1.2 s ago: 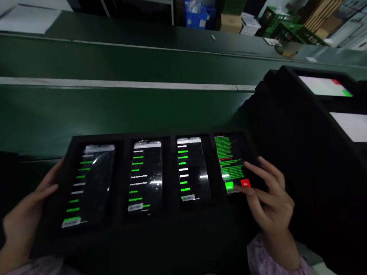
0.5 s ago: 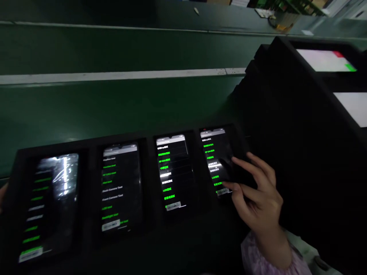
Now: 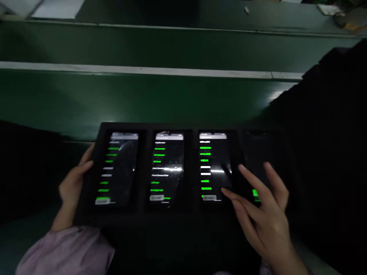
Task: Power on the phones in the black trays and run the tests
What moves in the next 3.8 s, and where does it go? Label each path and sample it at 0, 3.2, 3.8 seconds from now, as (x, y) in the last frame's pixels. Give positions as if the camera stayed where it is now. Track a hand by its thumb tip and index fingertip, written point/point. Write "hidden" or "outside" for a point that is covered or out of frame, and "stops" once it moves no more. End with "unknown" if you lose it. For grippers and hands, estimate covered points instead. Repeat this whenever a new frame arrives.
left hand: (100, 153)/(98, 146) (95, 188)/(83, 151) (117, 164)/(94, 122)
right hand: (235, 197)/(221, 189) (230, 230)/(214, 200) (137, 198)/(164, 160)

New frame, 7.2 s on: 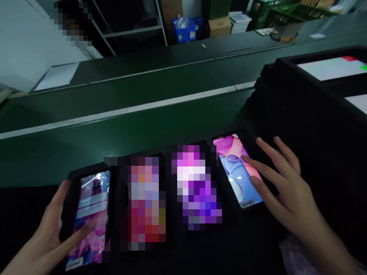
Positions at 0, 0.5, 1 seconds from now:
right hand: (251, 177)/(241, 160) (204, 203)/(195, 182) (161, 212)/(153, 188)

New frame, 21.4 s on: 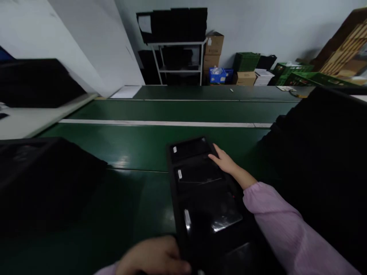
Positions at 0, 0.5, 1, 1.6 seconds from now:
black foam tray of four phones: (209, 206) (204, 194) (207, 191) (207, 191)
left hand: (193, 273)/outside (163, 194)/(161, 175) (164, 191)/(155, 168) (165, 183)/(152, 167)
right hand: (204, 149)/(206, 144) (205, 220)/(204, 197) (198, 214)/(197, 192) (196, 205)/(201, 179)

